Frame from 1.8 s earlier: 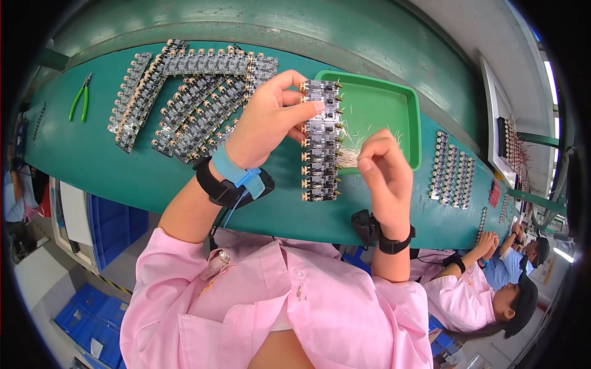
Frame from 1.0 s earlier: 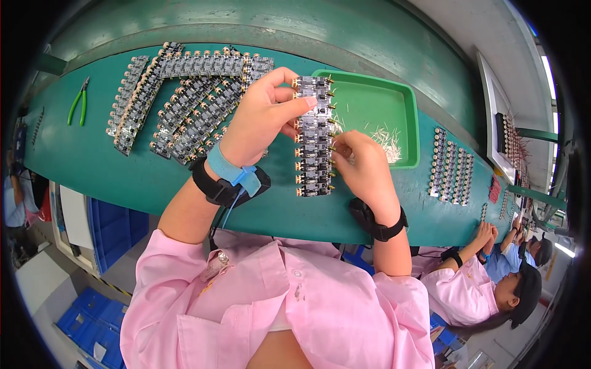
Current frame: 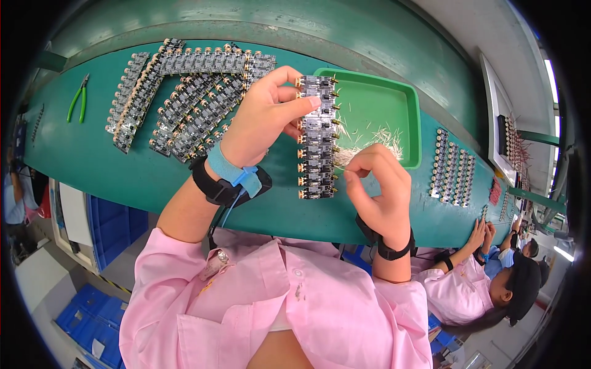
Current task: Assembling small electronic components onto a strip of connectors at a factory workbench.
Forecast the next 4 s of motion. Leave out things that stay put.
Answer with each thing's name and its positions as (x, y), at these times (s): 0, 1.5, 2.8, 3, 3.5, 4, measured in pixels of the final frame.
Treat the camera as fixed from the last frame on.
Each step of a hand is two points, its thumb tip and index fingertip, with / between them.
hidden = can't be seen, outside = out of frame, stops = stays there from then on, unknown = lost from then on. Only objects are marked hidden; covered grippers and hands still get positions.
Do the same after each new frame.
short thin white wire: hidden hidden hidden (336, 153) (346, 155) (346, 163)
right hand: (352, 175)/(357, 172) (351, 176)/(354, 172) (345, 158)/(344, 151) (348, 155)/(348, 151) (357, 159)/(361, 155) (359, 165)/(363, 160)

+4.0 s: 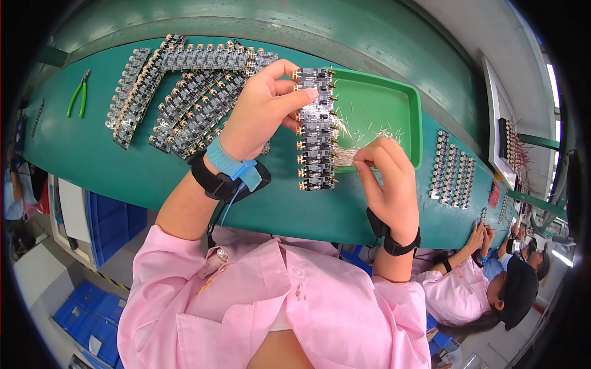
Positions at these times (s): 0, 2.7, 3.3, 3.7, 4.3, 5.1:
short thin white wire: (348, 162) (340, 179) (341, 178) (342, 177) (344, 175) (341, 171)
left hand: (315, 90)/(309, 84) (321, 97)/(314, 87) stops
right hand: (361, 165)/(366, 161) (351, 184)/(360, 181) (352, 181)/(361, 181) unknown

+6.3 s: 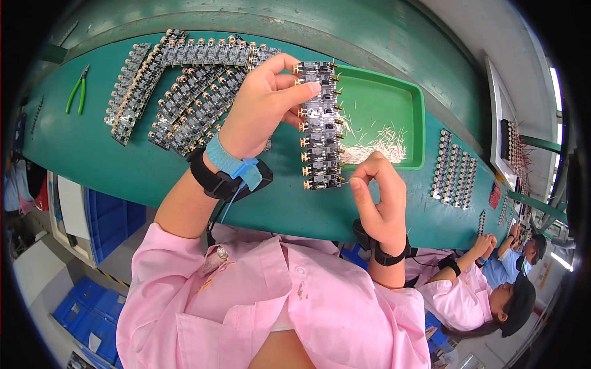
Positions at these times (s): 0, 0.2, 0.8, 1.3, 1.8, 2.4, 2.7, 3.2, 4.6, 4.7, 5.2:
black circuit board strip with connectors: (319, 126) (320, 127) (321, 126) (322, 127) (321, 126) (320, 123) (320, 121) (322, 118) (512, 212) (506, 207) (489, 200)
left hand: (317, 85)/(312, 76) (317, 87)/(313, 75) (319, 84)/(312, 78) (320, 85)/(313, 79) (319, 85)/(307, 80) (316, 82)/(300, 81) (317, 81)/(299, 80) (316, 79)/(304, 77) (249, 131)/(249, 102) (234, 140)/(228, 102) (245, 151)/(235, 101)
right hand: (352, 178)/(358, 178) (353, 178)/(359, 178) (351, 180)/(355, 179) (351, 175)/(356, 176) (349, 166)/(350, 168) (364, 169)/(362, 162) (359, 179)/(356, 167) (356, 180)/(355, 167) (480, 218)/(478, 218) (478, 215)/(476, 216) (469, 210)/(468, 213)

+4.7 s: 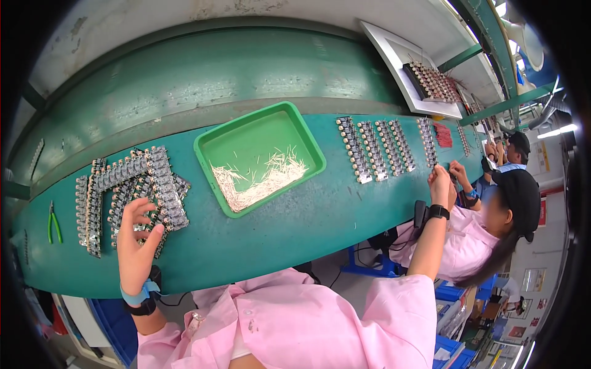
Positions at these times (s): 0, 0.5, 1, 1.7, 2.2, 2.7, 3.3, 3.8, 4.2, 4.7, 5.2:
black circuit board strip with connectors: (427, 142) (418, 147) (411, 148) stops
black circuit board strip with connectors: (166, 188) (166, 188) (161, 180) (178, 192) (204, 166) (193, 177) (196, 182) (190, 182) (197, 187) (215, 201) (217, 203)
short thin white wire: hidden hidden hidden hidden hidden hidden hidden hidden (246, 182) (243, 158) (240, 156)
left hand: (161, 228)/(147, 202) (179, 231)/(153, 198) (185, 206)/(158, 182) (188, 212)/(177, 189) (190, 158)/(199, 148) (185, 156)/(184, 147) (191, 160)/(187, 151) (182, 159)/(178, 151) (193, 165)/(190, 156) (221, 189)/(216, 176) (222, 192)/(220, 176)
right hand: (437, 164)/(435, 166) (428, 165)/(429, 169) (433, 165)/(434, 166) (303, 167)/(295, 150) (241, 193)/(236, 182) (252, 194)/(243, 186) (252, 187)/(245, 179) (260, 183)/(257, 178) (254, 183)/(256, 180) (253, 157)/(255, 157) (251, 156)/(254, 157)

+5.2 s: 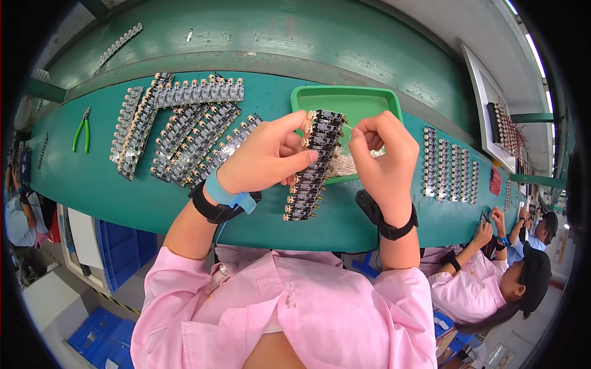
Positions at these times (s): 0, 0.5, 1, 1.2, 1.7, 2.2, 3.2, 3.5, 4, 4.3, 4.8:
black circuit board strip with connectors: (314, 166) (313, 168) (313, 167) (313, 169) (303, 159) (298, 148) (314, 169) stops
left hand: (316, 155)/(317, 137) (314, 159)/(323, 135) (315, 159)/(326, 134) (315, 161)/(326, 136) (305, 146)/(314, 125) (297, 124)/(290, 122) (317, 150)/(317, 135) (317, 150)/(317, 136) unknown
right hand: (358, 131)/(364, 134) (361, 134)/(364, 136) (359, 130)/(362, 133) (357, 127)/(360, 129) (351, 130)/(354, 123) (338, 162)/(338, 155) (357, 129)/(357, 125) (354, 130)/(355, 127) (350, 134)/(351, 132) stops

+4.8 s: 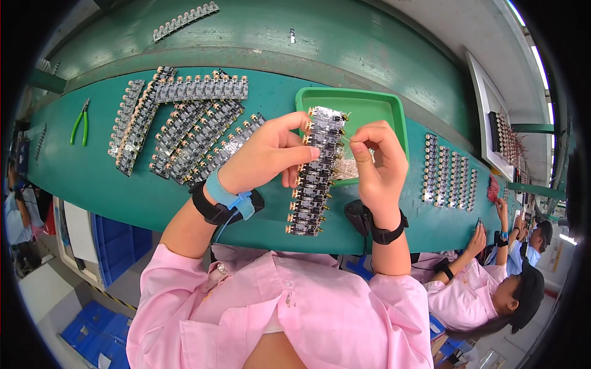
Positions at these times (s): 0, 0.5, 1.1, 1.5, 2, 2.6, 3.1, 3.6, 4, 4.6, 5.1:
black circuit board strip with connectors: (315, 172) (315, 172) (316, 172) (313, 156) (313, 154) (314, 158) (315, 160) (316, 160) (317, 160) (318, 164) (316, 160)
short thin white wire: hidden hidden hidden hidden (337, 152) (344, 143) (342, 138) (341, 141) (341, 138) (342, 134) (343, 150)
right hand: (351, 142)/(355, 140) (352, 138)/(356, 138) (354, 132)/(356, 129) (343, 165)/(342, 154) (347, 157)/(348, 155) (356, 147)/(360, 145) (351, 145)/(358, 143) (354, 145)/(358, 143) (350, 143)/(355, 141) (347, 132)/(349, 130) (348, 144)/(351, 138)

